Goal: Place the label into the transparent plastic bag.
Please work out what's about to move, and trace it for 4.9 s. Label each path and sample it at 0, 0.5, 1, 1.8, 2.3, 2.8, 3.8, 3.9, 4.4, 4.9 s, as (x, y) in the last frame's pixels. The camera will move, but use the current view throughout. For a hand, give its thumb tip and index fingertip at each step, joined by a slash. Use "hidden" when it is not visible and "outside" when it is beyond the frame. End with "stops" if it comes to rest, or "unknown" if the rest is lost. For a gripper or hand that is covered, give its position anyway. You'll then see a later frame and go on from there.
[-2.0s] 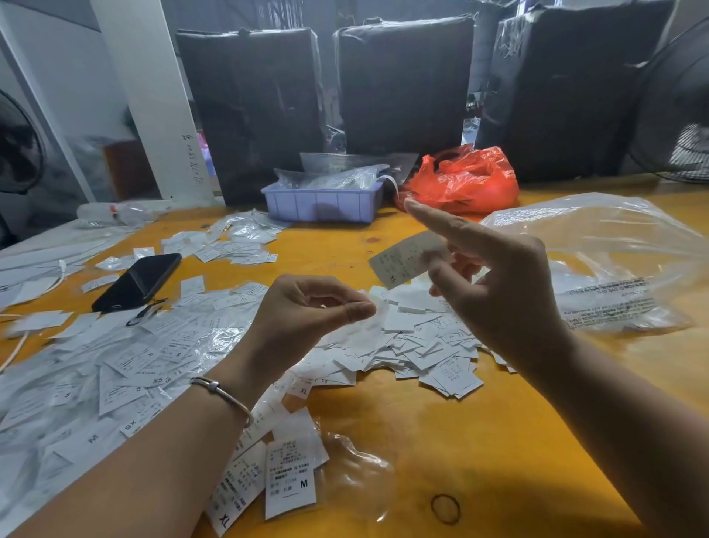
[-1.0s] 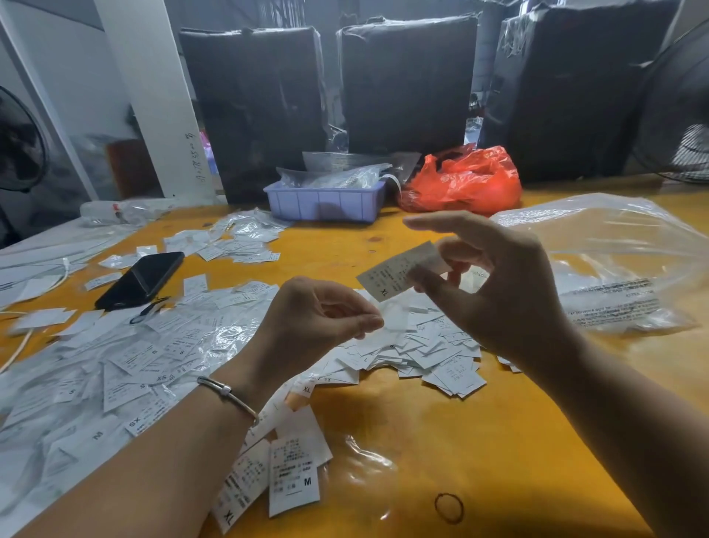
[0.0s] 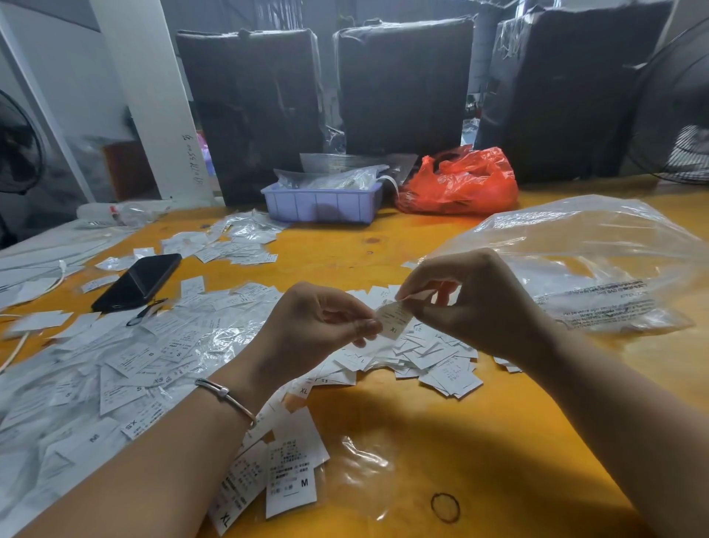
white printed label: (397, 316) (374, 310) (350, 320) hidden hidden hidden hidden hidden hidden hidden
small transparent plastic bag: (376, 336) (372, 314) (350, 320) hidden hidden hidden hidden hidden hidden hidden
white printed label: hidden hidden hidden hidden hidden hidden (411, 324) (415, 332) (414, 340) (427, 286)
small transparent plastic bag: hidden hidden hidden hidden (406, 307) (383, 302) (354, 307) stops
left hand: (380, 328)/(382, 319) (372, 312)/(374, 306) (362, 304)/(369, 294) (294, 305)/(317, 309) (376, 320)/(379, 263) (359, 302)/(367, 305) (345, 308)/(343, 306) stops
right hand: (404, 302)/(396, 299) (399, 293)/(394, 280) (411, 297)/(408, 298) (530, 280)/(524, 288) (422, 311)/(425, 314) (408, 297)/(406, 292) (403, 314)/(412, 315) (408, 321)/(414, 321) (395, 353)/(404, 330) (435, 278)/(428, 277)

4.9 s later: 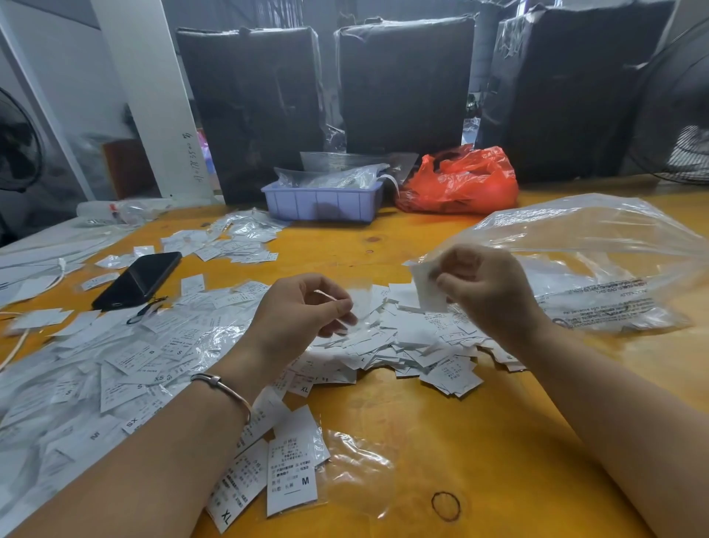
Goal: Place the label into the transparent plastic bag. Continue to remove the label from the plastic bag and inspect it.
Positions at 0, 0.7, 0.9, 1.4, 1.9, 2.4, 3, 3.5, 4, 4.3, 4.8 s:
white printed label: (429, 285) (432, 266) (425, 265) (431, 237) (411, 250) (406, 280) (434, 236) (423, 268) (415, 290) (398, 287) (388, 299)
small transparent plastic bag: (357, 305) (376, 302) (374, 302) (381, 311) (379, 315) (379, 315) (387, 315) (383, 315) (380, 317) (380, 313) (380, 306)
left hand: (349, 304)/(349, 303) (375, 305)/(368, 302) (378, 307)/(364, 302) (378, 308)/(373, 301) (380, 311)/(369, 304) (379, 311)/(376, 302) (383, 317)/(381, 304) (376, 309)/(378, 295) (379, 310)/(381, 301) (373, 304)/(375, 298) (373, 301)/(374, 301)
right hand: (437, 277)/(430, 276) (436, 252)/(435, 253) (422, 269)/(427, 251) (431, 244)/(427, 248) (425, 251)/(410, 245) (405, 279)/(391, 279) (432, 242)/(426, 192) (421, 266)/(418, 264) (416, 285)/(405, 285) (420, 262)/(414, 246) (410, 284)/(404, 270)

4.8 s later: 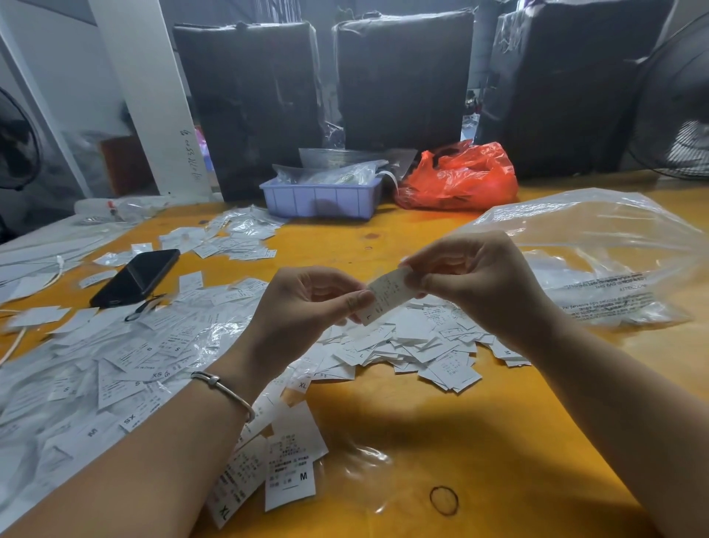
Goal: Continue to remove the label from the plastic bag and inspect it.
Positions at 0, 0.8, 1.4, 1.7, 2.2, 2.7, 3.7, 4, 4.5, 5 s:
white printed label: (385, 294) (368, 314) (357, 322) (341, 331) hidden hidden hidden hidden hidden hidden
small transparent plastic bag: (378, 302) (368, 314) (357, 322) (341, 331) hidden hidden hidden hidden hidden hidden
white printed label: hidden hidden hidden hidden hidden hidden hidden hidden (415, 323) (412, 278)
small transparent plastic bag: hidden hidden hidden hidden hidden hidden (384, 306) (370, 303) (360, 301) (367, 301)
left hand: (371, 296)/(372, 296) (375, 305)/(377, 302) (368, 302)/(374, 279) (346, 300)/(365, 295) (263, 300)/(291, 307) (286, 302)/(301, 304) (365, 318)/(372, 309) (359, 305)/(357, 306) (351, 301)/(355, 297) (350, 296)/(358, 298)
right hand: (408, 279)/(402, 266) (392, 293)/(389, 283) (388, 307)/(383, 294) (417, 291)/(411, 283) (531, 270)/(512, 254) (525, 281)/(521, 281) (404, 290)/(400, 297) (404, 339)/(395, 309) (418, 319)/(411, 312) (424, 271)/(426, 263)

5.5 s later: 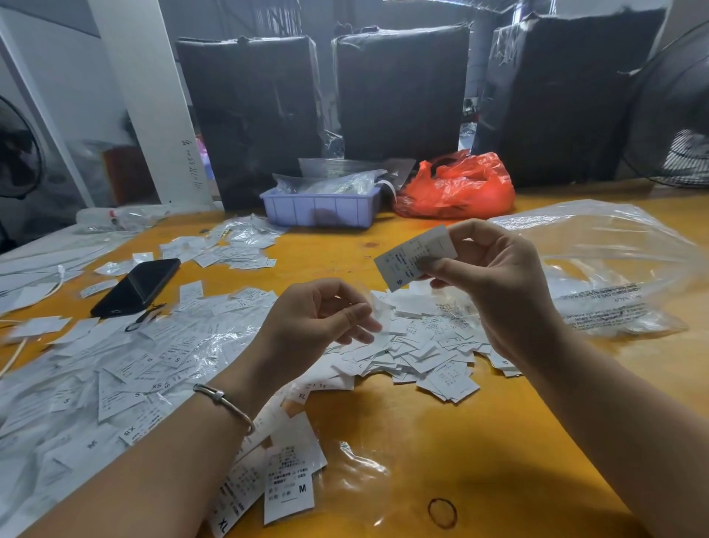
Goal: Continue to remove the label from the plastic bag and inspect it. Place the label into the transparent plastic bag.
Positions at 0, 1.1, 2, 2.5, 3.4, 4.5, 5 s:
white printed label: (414, 257) (401, 267) (390, 290) (379, 291) (368, 345) hidden hidden
small transparent plastic bag: (376, 313) (378, 312) (375, 315) (371, 301) (368, 345) hidden hidden
left hand: (367, 308)/(365, 313) (369, 305)/(367, 310) (373, 308)/(374, 313) (363, 292)/(366, 297) (375, 329)/(377, 333) (305, 311)/(316, 313) (327, 310)/(343, 313)
right hand: (421, 262)/(428, 247) (405, 258)/(412, 253) (403, 280)/(401, 261) (409, 282)/(396, 264) (394, 308)/(378, 310) (529, 287)/(525, 283) (516, 276)/(512, 268)

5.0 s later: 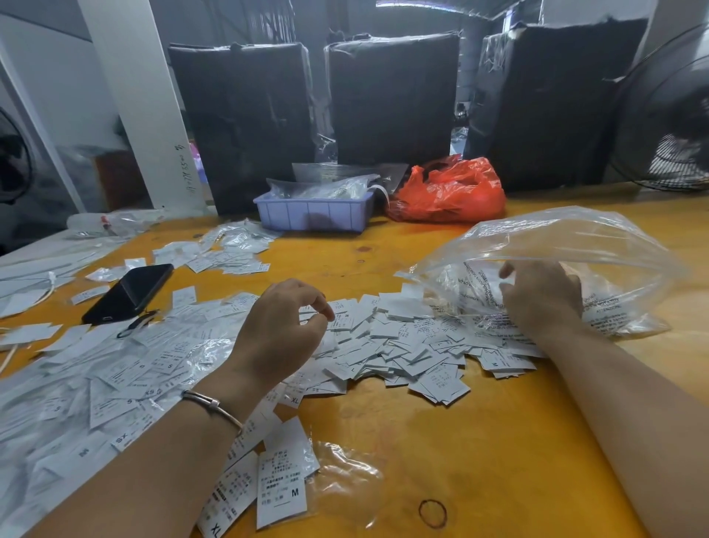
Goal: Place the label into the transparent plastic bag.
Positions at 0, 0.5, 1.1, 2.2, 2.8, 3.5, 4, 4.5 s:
white printed label: hidden hidden hidden (395, 307) (413, 264) (401, 277) (389, 303) (386, 312)
small transparent plastic bag: hidden hidden (378, 331) (352, 319) (358, 317) (358, 317) (360, 325) (366, 333)
left hand: (320, 314)/(335, 317) (322, 315)/(342, 320) (375, 349)/(377, 304) (347, 320)/(342, 320) (356, 326)/(354, 317) (362, 325)/(357, 315) stops
right hand: (506, 279)/(502, 271) (520, 259)/(514, 262) (375, 316)/(379, 324) (406, 300)/(415, 294) (407, 266)/(426, 205) (397, 285)/(402, 212) (389, 301)/(373, 246) (373, 315)/(374, 313)

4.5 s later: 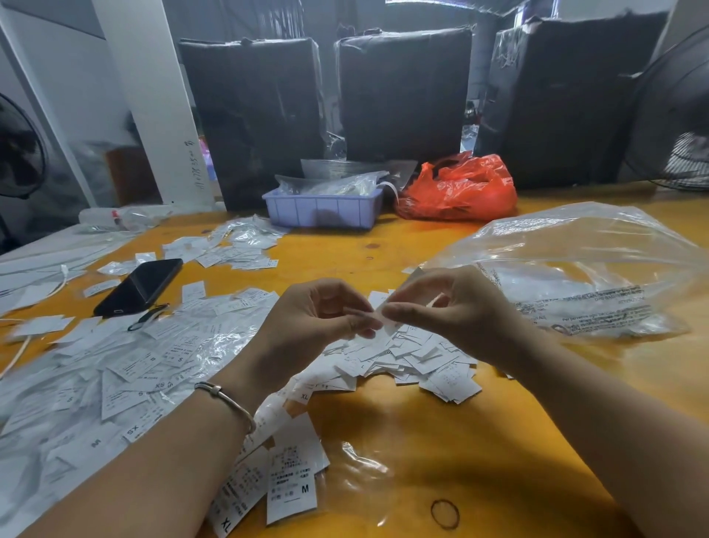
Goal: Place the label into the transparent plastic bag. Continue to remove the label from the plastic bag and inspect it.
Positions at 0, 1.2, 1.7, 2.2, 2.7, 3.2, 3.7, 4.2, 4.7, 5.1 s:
white printed label: (399, 308) (409, 278) (399, 322) (391, 307) (376, 333) (361, 354) (344, 327) hidden hidden hidden
small transparent plastic bag: (378, 329) (382, 333) (381, 342) (376, 327) (374, 336) (361, 354) (344, 327) hidden hidden hidden
left hand: (377, 324)/(371, 314) (381, 329)/(381, 320) (382, 333)/(382, 328) (378, 318)/(378, 315) (382, 329)/(379, 326) (382, 330)/(379, 325) (334, 297)/(353, 280) (296, 320)/(319, 321) (354, 315)/(365, 310) (363, 316)/(372, 309)
right hand: (386, 311)/(385, 310) (407, 277)/(405, 241) (410, 302)/(396, 306) (408, 293)/(407, 284) (393, 320)/(396, 309) (388, 318)/(379, 311) (476, 278)/(465, 290) (532, 290)/(524, 293) (528, 261)/(529, 273) (474, 266)/(469, 279)

